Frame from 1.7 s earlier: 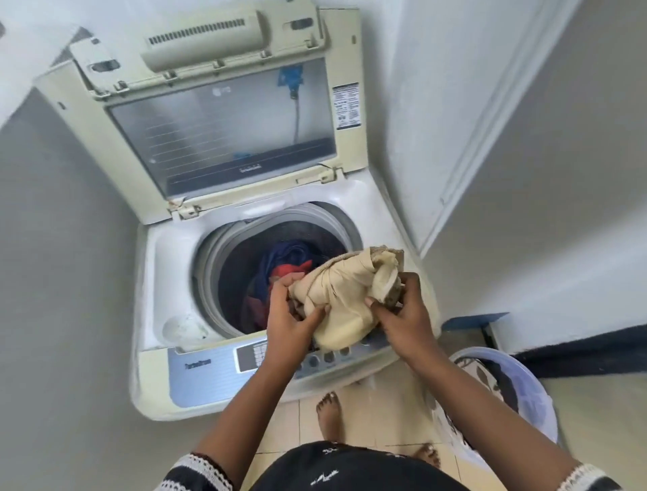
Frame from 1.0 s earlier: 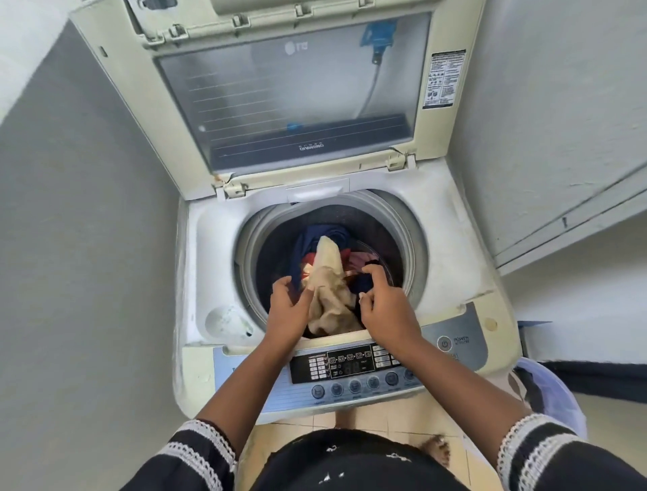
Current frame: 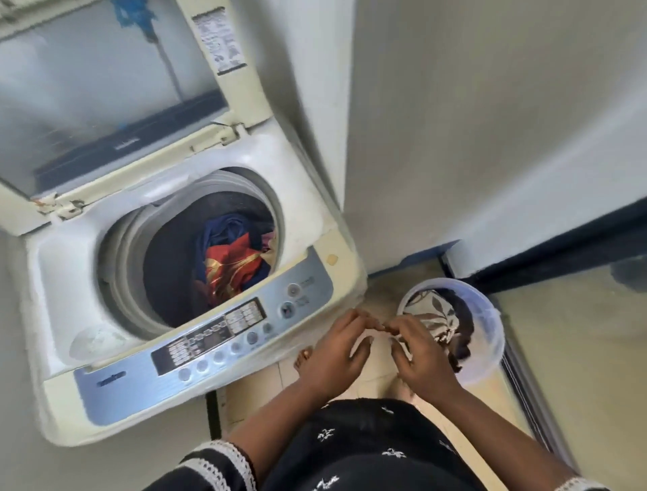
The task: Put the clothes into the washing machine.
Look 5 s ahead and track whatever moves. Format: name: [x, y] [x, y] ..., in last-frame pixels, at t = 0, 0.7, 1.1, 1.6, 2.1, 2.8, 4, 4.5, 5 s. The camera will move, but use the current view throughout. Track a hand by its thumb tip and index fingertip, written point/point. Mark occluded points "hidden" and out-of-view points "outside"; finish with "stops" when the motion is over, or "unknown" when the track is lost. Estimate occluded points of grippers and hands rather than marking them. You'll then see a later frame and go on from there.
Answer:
brown and cream leaf-print cloth: [435, 317] [435, 317] [435, 317] [439, 320] [442, 320] [479, 336] [462, 309] [486, 341] [470, 309]
left hand: [368, 338]/[379, 325] [438, 352]/[440, 337] [422, 349]/[424, 339] [421, 349]/[424, 342] [413, 353]/[418, 348] [482, 338]/[481, 306] [474, 269]/[512, 294] [532, 388]/[516, 275] [498, 264]/[488, 256]
right hand: [394, 342]/[383, 327] [471, 361]/[467, 348] [438, 372]/[438, 371] [433, 366]/[431, 369] [435, 371]/[436, 371] [523, 327]/[513, 313] [490, 366]/[523, 283] [530, 316]/[540, 254] [503, 349]/[536, 288]

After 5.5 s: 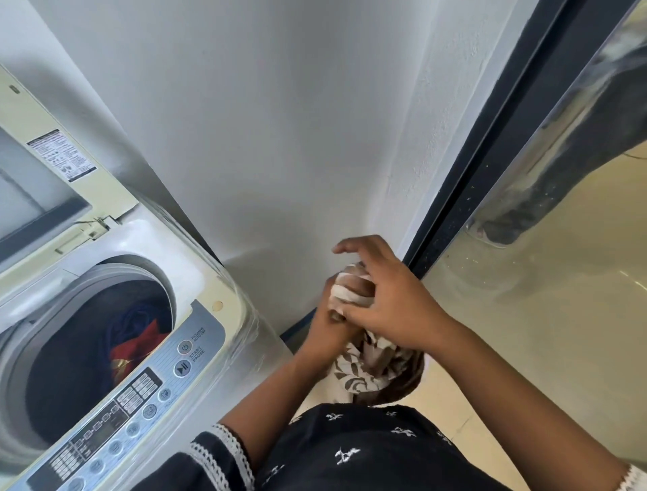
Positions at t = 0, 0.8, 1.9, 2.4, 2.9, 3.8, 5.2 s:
brown and cream leaf-print cloth: [366, 339] [353, 343] [339, 303] [321, 288] [345, 322] [319, 305] [368, 401]
left hand: [376, 311]/[375, 281] [362, 338]/[345, 288] [327, 304]/[315, 279] [284, 280]/[300, 271] [350, 335]/[329, 282] [278, 294]/[305, 288] [270, 390]/[294, 368]
right hand: [339, 305]/[335, 247] [340, 311]/[335, 264] [325, 328]/[350, 241] [350, 338]/[376, 257] [329, 326]/[317, 268] [366, 330]/[380, 277] [411, 409]/[420, 345]

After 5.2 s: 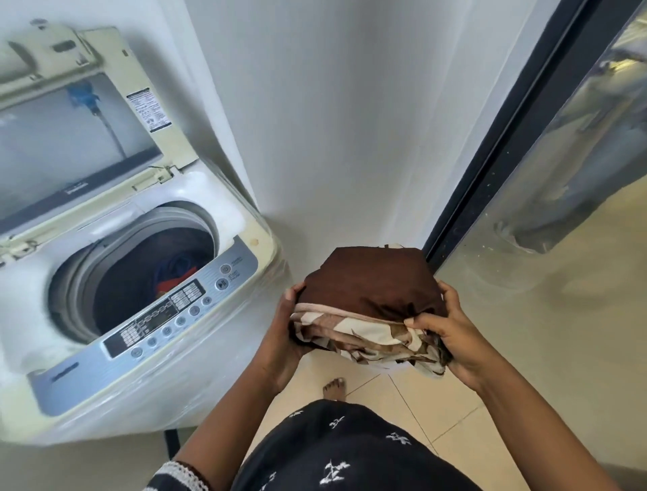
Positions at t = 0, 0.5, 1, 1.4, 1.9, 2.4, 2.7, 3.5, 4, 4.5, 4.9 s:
brown and cream leaf-print cloth: [369, 306] [289, 323] [122, 274] [109, 274] [129, 290] [134, 294] [144, 284] hidden hidden hidden hidden
left hand: [293, 288]/[312, 285] [249, 357]/[226, 326] [86, 316]/[57, 296] [76, 289]/[74, 292] [121, 303]/[118, 299] [130, 306]/[129, 301] [125, 304]/[125, 304] [369, 285]/[371, 277] [364, 337]/[366, 323] [350, 336]/[350, 325] [348, 332]/[350, 313]
right hand: [405, 324]/[420, 280] [330, 335]/[333, 283] [194, 282]/[199, 235] [146, 250]/[153, 234] [162, 277]/[160, 263] [161, 281]/[160, 270] [182, 293]/[171, 275] [400, 307]/[386, 289] [409, 348]/[404, 336] [352, 340]/[353, 337] [363, 333]/[372, 336]

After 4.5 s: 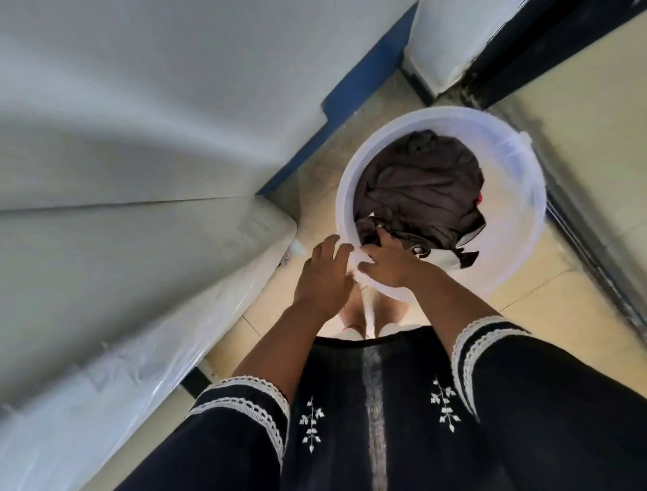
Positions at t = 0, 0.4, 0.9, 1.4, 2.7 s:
dark brown eyelet curtain: [420, 192] [421, 202] [398, 362] [238, 308] [337, 416]
left hand: [351, 274]/[349, 245] [340, 315]/[339, 262] unknown
right hand: [357, 266]/[358, 248] [375, 292]/[397, 297] unknown

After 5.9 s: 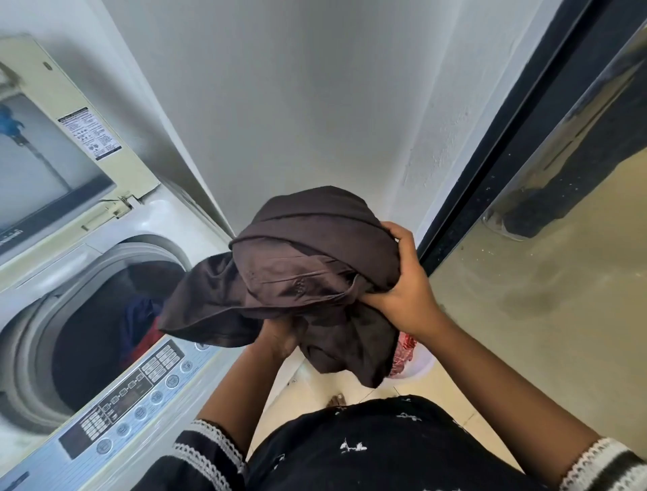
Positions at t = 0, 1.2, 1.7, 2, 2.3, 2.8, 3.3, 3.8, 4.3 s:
dark brown eyelet curtain: [308, 273] [328, 267] [381, 273] [364, 270] [328, 258] [338, 241] [380, 266] [403, 298] [398, 346]
left hand: [299, 295]/[317, 296] [281, 274]/[310, 266] [347, 321]/[300, 254] [340, 291]/[319, 265] [298, 284]/[300, 270] [323, 281]/[326, 268] [326, 297]/[333, 296] [307, 325]/[355, 313] [312, 402]/[331, 412]
right hand: [347, 294]/[374, 225] [355, 314]/[396, 227] [402, 289]/[395, 240] [354, 303]/[349, 245] [372, 291]/[387, 225] [373, 282]/[369, 260] [446, 284]/[397, 262] [483, 347]/[455, 323] [549, 469]/[477, 406]

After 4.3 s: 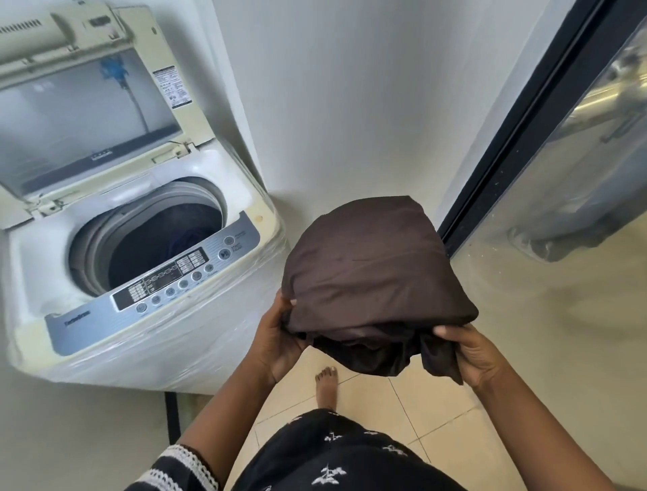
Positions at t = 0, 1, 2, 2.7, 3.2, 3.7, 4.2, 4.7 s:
dark brown eyelet curtain: [376, 283] [182, 230] [174, 251] [172, 241] [172, 241] [172, 241] hidden hidden
left hand: [295, 293]/[306, 297] [109, 283]/[89, 248] [108, 261]/[109, 259] [157, 221]/[157, 214] [299, 222]/[300, 213] [367, 283]/[368, 277] [374, 310]/[375, 305] [359, 315]/[362, 308]
right hand: [451, 340]/[418, 311] [200, 185]/[207, 199] [174, 201]/[198, 203] [202, 202]/[202, 195] [321, 212]/[319, 203] [426, 265]/[424, 260] [388, 306]/[390, 305] [361, 344]/[354, 339]

